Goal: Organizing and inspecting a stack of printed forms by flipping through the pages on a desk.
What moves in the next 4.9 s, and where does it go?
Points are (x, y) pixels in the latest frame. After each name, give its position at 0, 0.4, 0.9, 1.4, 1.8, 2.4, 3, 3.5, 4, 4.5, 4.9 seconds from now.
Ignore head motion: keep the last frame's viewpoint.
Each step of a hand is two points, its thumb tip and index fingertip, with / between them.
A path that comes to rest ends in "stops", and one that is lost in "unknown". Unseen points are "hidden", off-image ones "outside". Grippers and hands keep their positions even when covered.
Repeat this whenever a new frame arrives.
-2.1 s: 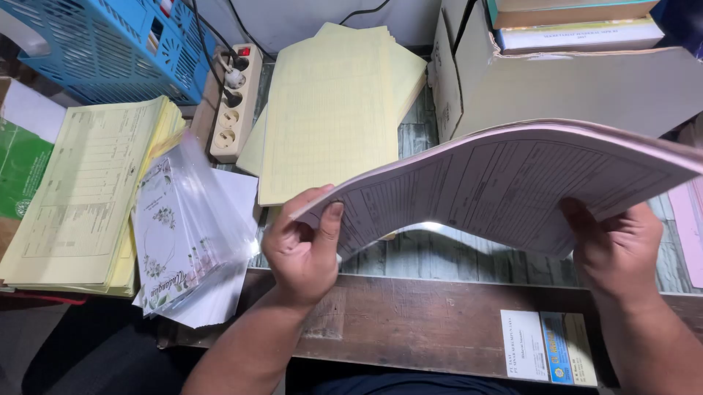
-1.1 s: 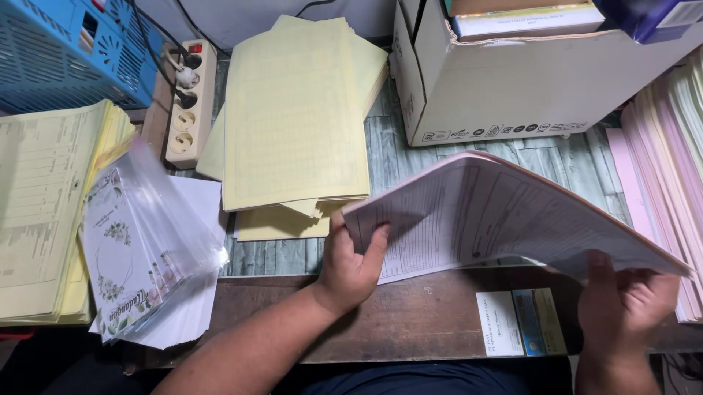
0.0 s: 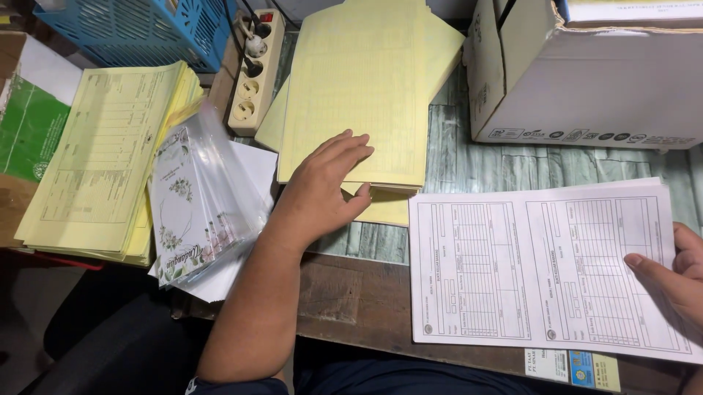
stack of printed forms: (546, 267) (546, 265) (546, 265) (542, 265) (567, 270) (569, 261) (577, 234) (550, 253) (602, 239) (544, 269) (532, 261)
yellow-backed set of receipt forms: (357, 93) (357, 93) (361, 84) (372, 74) (396, 211) (438, 287) (508, 309) outside (496, 301) (528, 259) (520, 253)
left hand: (366, 183)/(371, 148) (369, 179)/(374, 149) (326, 141)/(343, 126) (333, 149)/(351, 139) (320, 252)/(308, 246) (395, 217)/(373, 150) (403, 274)/(445, 258) (463, 348)/(492, 354) (411, 261)/(412, 228) (424, 273)/(397, 219) (356, 213)/(358, 170)
right hand: (632, 255)/(633, 231) (634, 254)/(636, 226) (631, 255)/(634, 229) (632, 254)/(632, 229) (635, 259)/(629, 232) (635, 258)/(628, 226) (645, 253)/(630, 226) (647, 254)/(632, 226) (661, 249)/(661, 228) (631, 263)/(635, 229) (630, 260)/(638, 229)

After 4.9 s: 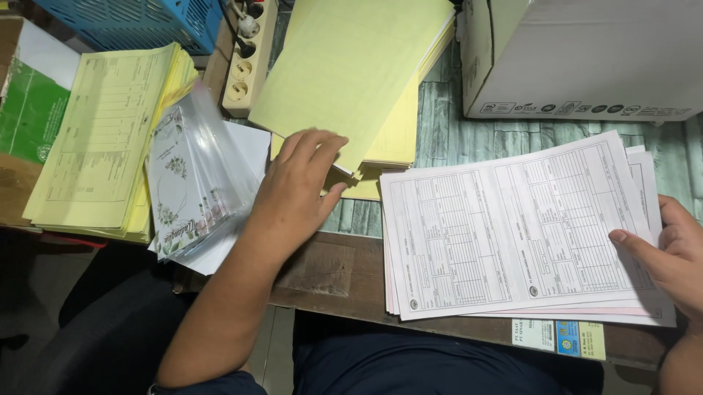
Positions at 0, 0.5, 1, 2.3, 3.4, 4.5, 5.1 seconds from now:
stack of printed forms: (522, 236) (519, 233) (519, 230) (538, 184) (573, 258) (584, 266) (582, 257)
yellow-backed set of checklist forms: (349, 71) (346, 58) (344, 61) (521, 278) hidden hidden hidden
left hand: (344, 187)/(345, 144) (320, 148)/(329, 127) (330, 148)/(337, 130) (411, 246)/(378, 192) (401, 251)/(394, 229) (411, 233)/(401, 206) (409, 227)/(413, 210)
right hand: (617, 230)/(627, 200) (614, 230)/(622, 201) (614, 229)/(617, 198) (614, 236)/(632, 196) outside outside/(682, 343) (685, 294)/(684, 306)

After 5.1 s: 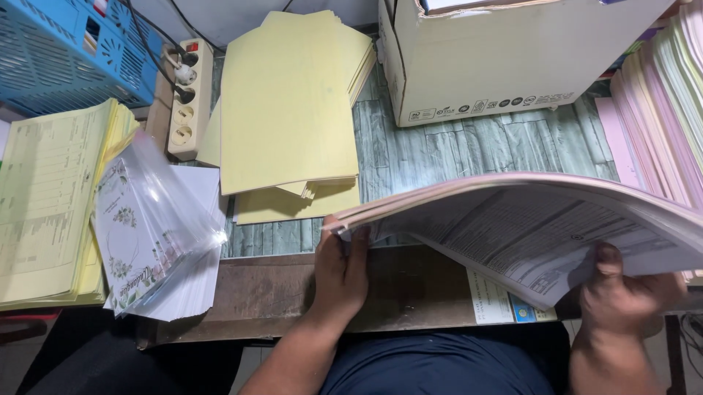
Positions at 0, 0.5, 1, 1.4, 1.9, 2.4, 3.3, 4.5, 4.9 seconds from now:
stack of printed forms: (516, 230) (520, 228) (475, 208) (491, 202) (504, 228) (472, 232) (467, 240) (467, 242) (470, 237)
left hand: (360, 232)/(363, 216) (372, 235)/(377, 223) (369, 231)/(364, 208) (375, 233)/(367, 224) (367, 263)/(368, 236) (372, 267)/(374, 210) (370, 241)/(370, 205) (380, 259)/(376, 210) (383, 239)/(377, 208)
right hand: (607, 246)/(611, 257) (583, 241)/(588, 245) (585, 269)/(598, 240) (559, 233)/(574, 221) (590, 274)/(606, 254) (556, 280)/(555, 226) (548, 284)/(549, 230) (547, 277)/(556, 222) (550, 268)/(565, 212)

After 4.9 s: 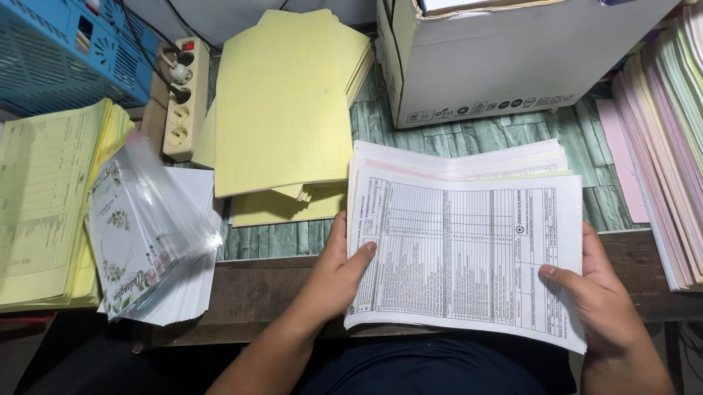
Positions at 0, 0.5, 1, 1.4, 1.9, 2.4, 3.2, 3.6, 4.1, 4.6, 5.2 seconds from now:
stack of printed forms: (464, 241) (468, 229) (471, 234) (463, 236) (499, 214) (498, 214) (498, 200) (490, 197) (457, 248) (457, 254) (451, 251)
left hand: (375, 245)/(370, 213) (371, 237)/(371, 202) (368, 244)/(373, 211) (367, 241)/(374, 216) (363, 235)/(356, 211) (363, 233)/(346, 214) (367, 221)/(357, 201) (364, 226)/(366, 206) (359, 252)/(359, 211) (369, 283)/(374, 231) (366, 268)/(365, 228)
right hand: (544, 273)/(559, 216) (554, 263)/(569, 209) (551, 282)/(544, 242) (546, 265)/(545, 228) (600, 237)/(625, 218) (602, 237)/(613, 226) (580, 228)/(602, 214) (566, 234)/(580, 221) (545, 277)/(544, 228) (548, 290)/(549, 229) (543, 293)/(547, 222)

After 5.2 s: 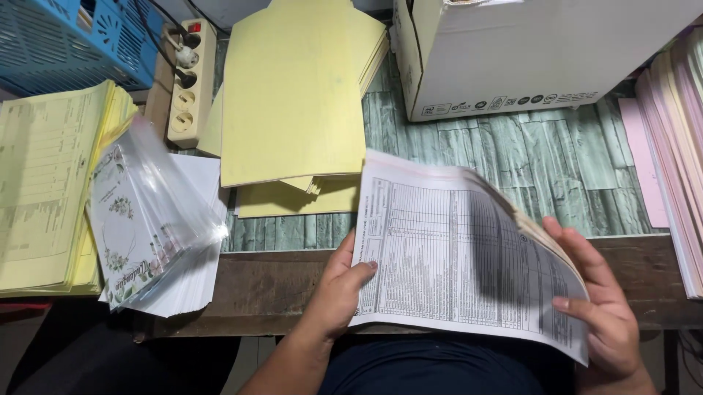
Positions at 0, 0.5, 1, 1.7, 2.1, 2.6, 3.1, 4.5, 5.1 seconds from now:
stack of printed forms: (464, 250) (450, 248) (490, 247) (456, 241) (447, 237) (463, 231) (505, 214) (451, 140) (541, 168)
left hand: (375, 264)/(374, 223) (381, 271)/(372, 223) (394, 292)/(405, 230) (374, 276)/(386, 219) (365, 272)/(381, 218) (371, 256)/(366, 215) (365, 252)/(340, 210) (365, 209)/(344, 183) (415, 203)/(408, 181)
right hand: (558, 296)/(565, 224) (535, 312)/(537, 233) (558, 289)/(583, 223) (538, 300)/(538, 239) (524, 307)/(505, 261) (542, 284)/(570, 230) (607, 273)/(672, 245) (550, 251)/(567, 224) (552, 216)/(601, 180)

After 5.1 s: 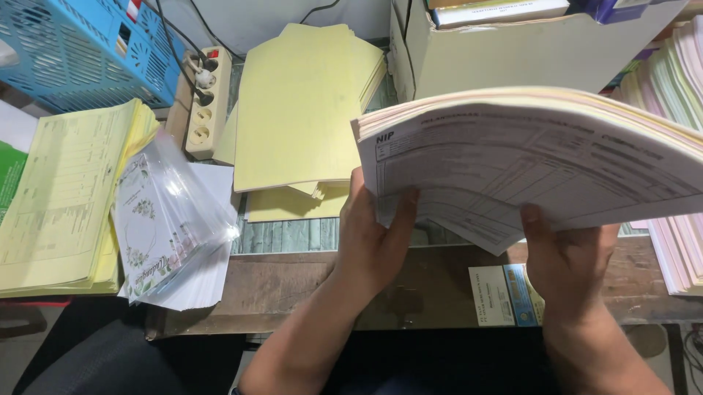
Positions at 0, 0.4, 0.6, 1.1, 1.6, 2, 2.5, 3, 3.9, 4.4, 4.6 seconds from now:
stack of printed forms: (516, 165) (508, 149) (522, 136) (501, 170) (482, 221) (470, 218) (465, 204) (470, 216) (465, 204) stops
left hand: (409, 196)/(402, 178) (407, 192)/(397, 164) (406, 204)/(399, 180) (373, 220)/(374, 218) (352, 243)/(347, 227) (356, 235)/(350, 218) (357, 233)/(338, 212) (355, 234)/(336, 220) (347, 219)/(345, 206) (349, 220)/(339, 210) (350, 225)/(328, 204)
right hand: (531, 210)/(569, 176) (534, 187)/(543, 175) (556, 188)/(570, 177) (578, 216)/(632, 160) (565, 247)/(593, 237) (560, 241)/(586, 238) (546, 237)/(556, 225) (552, 235)/(560, 230) (540, 229)/(554, 216) (533, 230)/(540, 235) (533, 239)/(548, 231)

